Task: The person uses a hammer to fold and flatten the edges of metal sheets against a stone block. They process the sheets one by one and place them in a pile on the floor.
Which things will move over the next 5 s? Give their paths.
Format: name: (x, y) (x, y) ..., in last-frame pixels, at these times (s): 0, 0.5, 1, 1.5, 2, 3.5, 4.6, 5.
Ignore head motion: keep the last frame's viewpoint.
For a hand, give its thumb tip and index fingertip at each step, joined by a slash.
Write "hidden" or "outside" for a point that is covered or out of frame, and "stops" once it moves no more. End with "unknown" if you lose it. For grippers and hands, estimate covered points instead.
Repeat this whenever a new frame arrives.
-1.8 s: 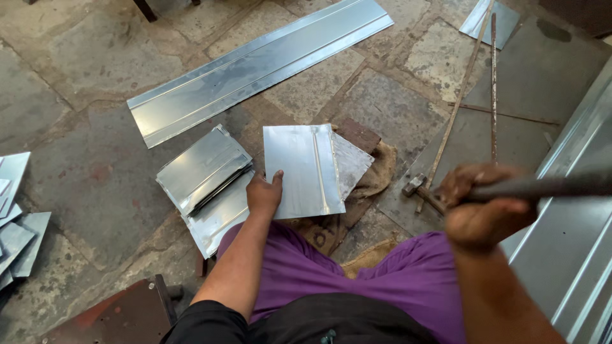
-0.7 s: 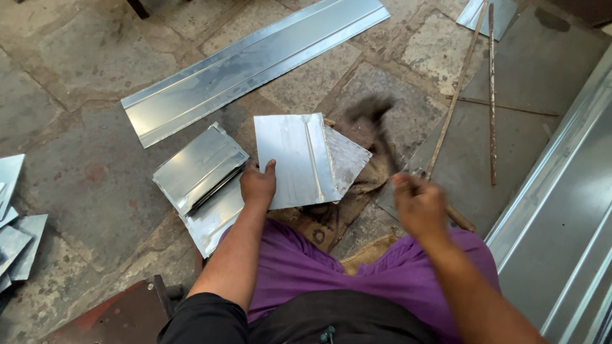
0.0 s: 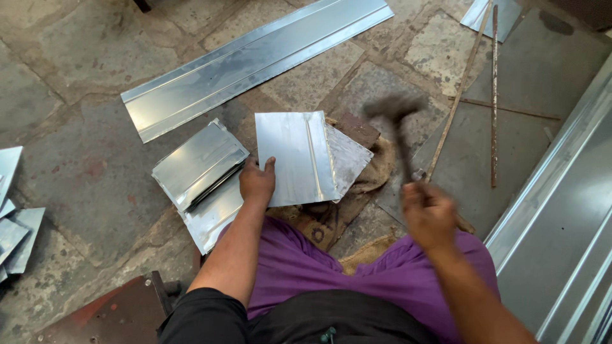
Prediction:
ball-peen hammer with metal handle: (402, 143) (355, 196) (366, 199) (379, 193) (385, 192) (401, 179) (448, 105) (380, 131)
small rectangular ribbed metal sheet: (295, 159) (294, 157) (296, 157) (302, 171) (308, 188) (309, 182) (308, 190) (307, 191)
left hand: (272, 159)/(258, 163) (273, 157)/(257, 163) (273, 158)/(257, 162) (282, 176)/(266, 172) (281, 186)/(279, 188) (280, 191)/(269, 189) (297, 197)/(271, 199) (295, 197)/(268, 199)
right hand: (406, 186)/(402, 193) (370, 224)/(374, 217) (376, 225)/(378, 226) (387, 211)/(379, 220) (385, 213)/(381, 217) (397, 215)/(400, 209) (415, 164)/(422, 148) (389, 167)/(396, 148)

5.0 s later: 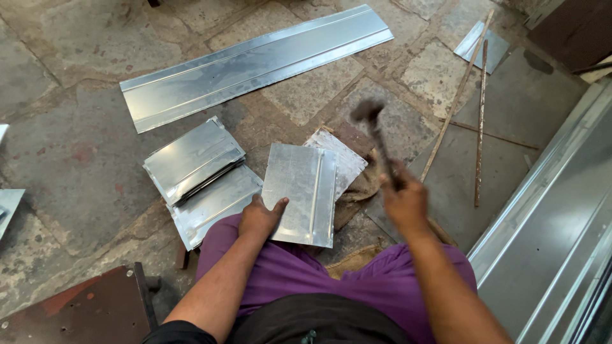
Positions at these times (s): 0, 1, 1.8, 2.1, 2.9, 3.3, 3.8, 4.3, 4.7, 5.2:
ball-peen hammer with metal handle: (378, 141) (435, 150) (354, 179) (408, 104) (501, 133) (377, 148) (350, 182) (451, 165) (382, 135) (354, 178)
left hand: (288, 199)/(260, 199) (283, 201)/(261, 192) (280, 201)/(263, 193) (279, 200)/(264, 193) (279, 199)/(265, 193) (277, 198)/(263, 192) stops
right hand: (383, 176)/(390, 159) (401, 186)/(405, 179) (365, 199)/(370, 189) (405, 167)/(410, 154) (436, 182)/(443, 161) (382, 184)/(390, 171) (363, 204)/(367, 194) (412, 196)/(414, 185) (391, 184)/(401, 167) (361, 206)/(367, 198)

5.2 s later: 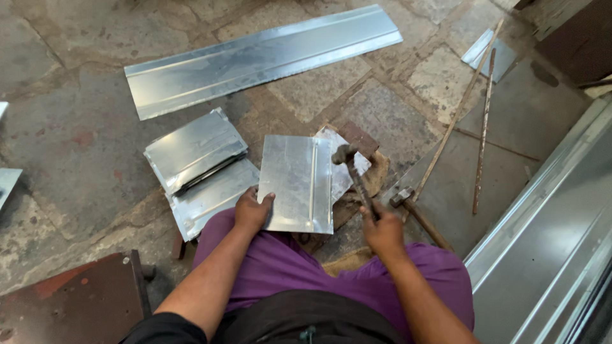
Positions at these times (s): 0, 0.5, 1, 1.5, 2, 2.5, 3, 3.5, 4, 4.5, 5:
ball-peen hammer with metal handle: (356, 178) (417, 171) (468, 112) (389, 134) (347, 182) (424, 178) (473, 123) (364, 159) (345, 188) (458, 177) (435, 129)
small rectangular ribbed metal sheet: (295, 183) (296, 181) (295, 181) (295, 181) (295, 178) (295, 177) (293, 177) (291, 177) (292, 174) (292, 172) (288, 170)
right hand: (361, 207)/(368, 199) (391, 203)/(392, 199) (429, 179)/(433, 162) (389, 181)/(396, 169) (355, 212)/(359, 203) (388, 209)/(392, 193) (434, 189)/(432, 176) (371, 200)/(377, 188) (355, 217)/(361, 204) (412, 205)/(409, 200) (417, 186)/(422, 173)

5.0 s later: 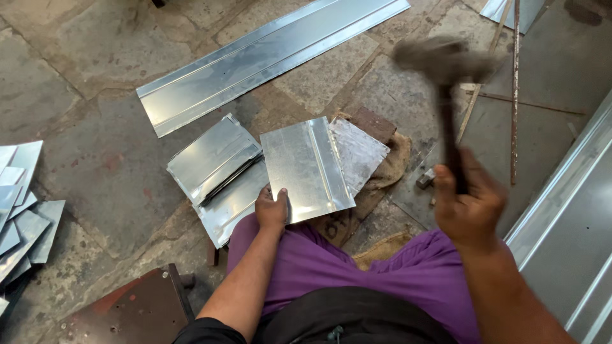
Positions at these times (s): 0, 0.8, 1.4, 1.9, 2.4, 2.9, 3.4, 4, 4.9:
ball-peen hammer with metal handle: (447, 107) (473, 135) (440, 115) (388, 145) (361, 177) (428, 170) (467, 145) (416, 129) (426, 188)
small rectangular ribbed metal sheet: (305, 169) (303, 168) (299, 163) (299, 165) (297, 161) (296, 163) (298, 162) (295, 156) (297, 154)
left hand: (283, 190)/(277, 187) (281, 189)/(275, 184) (278, 185)/(270, 180) (278, 184)/(270, 178) (275, 183)/(267, 177) (275, 182)/(268, 176) (275, 182)/(267, 176) (274, 177)/(266, 171) (275, 173)/(268, 168)
right hand: (436, 172)/(440, 156) (440, 181)/(444, 162) (434, 176)/(439, 154) (396, 181)/(404, 165) (375, 203)/(381, 185) (413, 195)/(422, 183) (436, 198)/(444, 174) (425, 185)/(429, 165) (417, 211)/(423, 193)

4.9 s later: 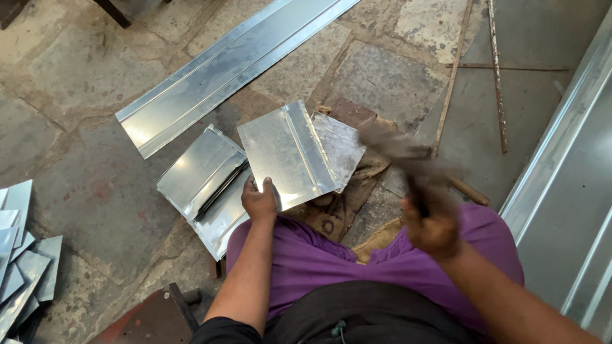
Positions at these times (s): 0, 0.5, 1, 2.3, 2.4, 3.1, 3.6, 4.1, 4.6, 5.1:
ball-peen hammer with metal handle: (411, 177) (405, 156) (377, 167) (382, 165) (391, 163) (388, 121) (414, 61) (363, 96) (362, 141) (363, 138)
small rectangular ribbed metal sheet: (287, 156) (286, 156) (290, 154) (299, 168) (308, 175) (318, 178) (319, 177) (317, 177) (315, 174) (317, 168)
left hand: (267, 178)/(259, 174) (266, 178)/(257, 174) (271, 174)/(254, 172) (281, 183)/(260, 180) (288, 188)/(269, 182) (299, 190)/(281, 179) (298, 188)/(284, 183) (296, 187)/(282, 182) (295, 183)/(284, 181) (295, 181)/(282, 177)
right hand: (405, 201)/(409, 182) (407, 199)/(411, 179) (396, 210)/(397, 190) (391, 192)/(391, 196) (395, 189)/(396, 195) (380, 162)/(386, 146) (399, 141)/(407, 115) (380, 149)/(384, 131) (370, 169)/(375, 155) (368, 174)/(372, 159)

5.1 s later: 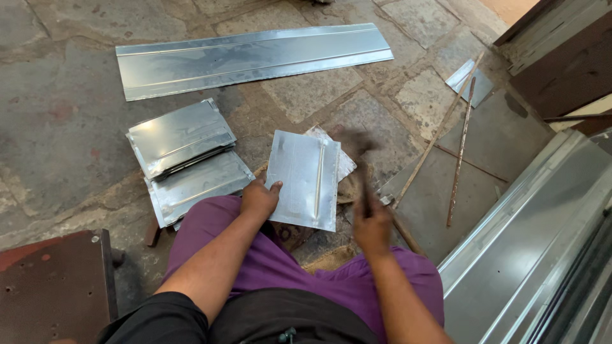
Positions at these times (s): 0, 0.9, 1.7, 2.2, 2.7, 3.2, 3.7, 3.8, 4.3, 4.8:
ball-peen hammer with metal handle: (362, 167) (370, 155) (426, 110) (351, 162) (340, 192) (411, 167) (443, 137) (465, 171) (392, 155) (361, 182)
small rectangular ribbed metal sheet: (303, 180) (301, 175) (303, 169) (303, 165) (302, 165) (302, 162) stops
left hand: (280, 183)/(267, 175) (279, 177)/(266, 172) (279, 172)/(270, 170) (278, 168)/(264, 172) (278, 168)/(265, 171) (278, 165)/(265, 170) stops
right hand: (357, 198)/(363, 187) (370, 193)/(378, 182) (406, 173)/(417, 158) (359, 200)/(370, 186) (345, 218)/(354, 205) (385, 205)/(389, 199) (407, 200)/(418, 185) (408, 208)/(420, 193) (384, 212)/(396, 194) (367, 223)/(377, 207)

